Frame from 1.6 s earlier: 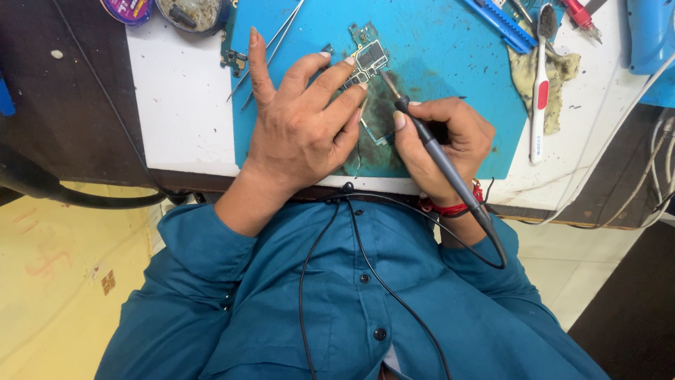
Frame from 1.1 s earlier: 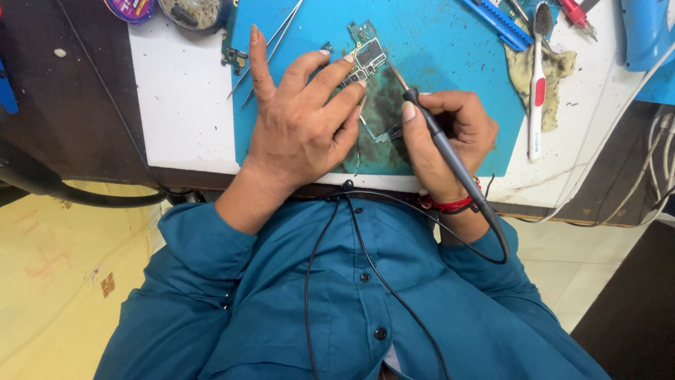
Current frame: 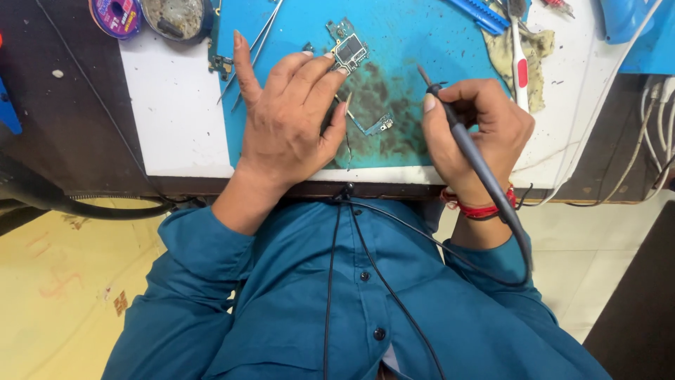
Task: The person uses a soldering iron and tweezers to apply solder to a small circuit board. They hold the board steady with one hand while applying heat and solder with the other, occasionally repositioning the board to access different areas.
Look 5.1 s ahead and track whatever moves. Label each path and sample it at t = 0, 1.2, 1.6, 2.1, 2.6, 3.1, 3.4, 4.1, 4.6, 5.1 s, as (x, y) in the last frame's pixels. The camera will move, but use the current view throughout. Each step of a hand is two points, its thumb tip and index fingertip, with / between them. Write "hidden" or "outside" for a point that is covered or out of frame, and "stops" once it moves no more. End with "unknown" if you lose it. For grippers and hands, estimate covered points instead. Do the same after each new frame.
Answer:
grey soldering iron: (472, 154) (426, 139) (430, 137) (449, 138) (422, 143) (417, 141) (415, 142) stops
left hand: (337, 105)/(338, 78) (333, 100)/(336, 81) (334, 100)/(336, 81) (329, 97)/(324, 73) (325, 99)/(331, 79) stops
right hand: (432, 99)/(445, 104) (386, 97)/(400, 94) (391, 94)/(405, 90) (408, 91)/(421, 93) (377, 103)/(395, 101) (372, 102)/(387, 100) stops

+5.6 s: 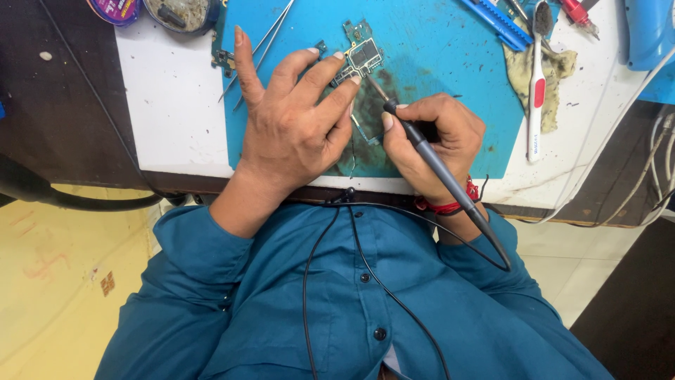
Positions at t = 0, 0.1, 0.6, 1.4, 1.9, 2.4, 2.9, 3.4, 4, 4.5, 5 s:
grey soldering iron: (430, 157) (429, 157) (430, 158) (432, 158) (441, 161) (445, 169) (436, 158) (435, 157) (429, 160) stops
right hand: (389, 115)/(405, 114) (389, 114)/(404, 113) (389, 114)/(404, 114) (390, 115)/(404, 114) (400, 115)/(416, 116) (401, 121)/(414, 124) (393, 115)/(412, 114) (392, 113)/(410, 113) (390, 116)/(405, 116) stops

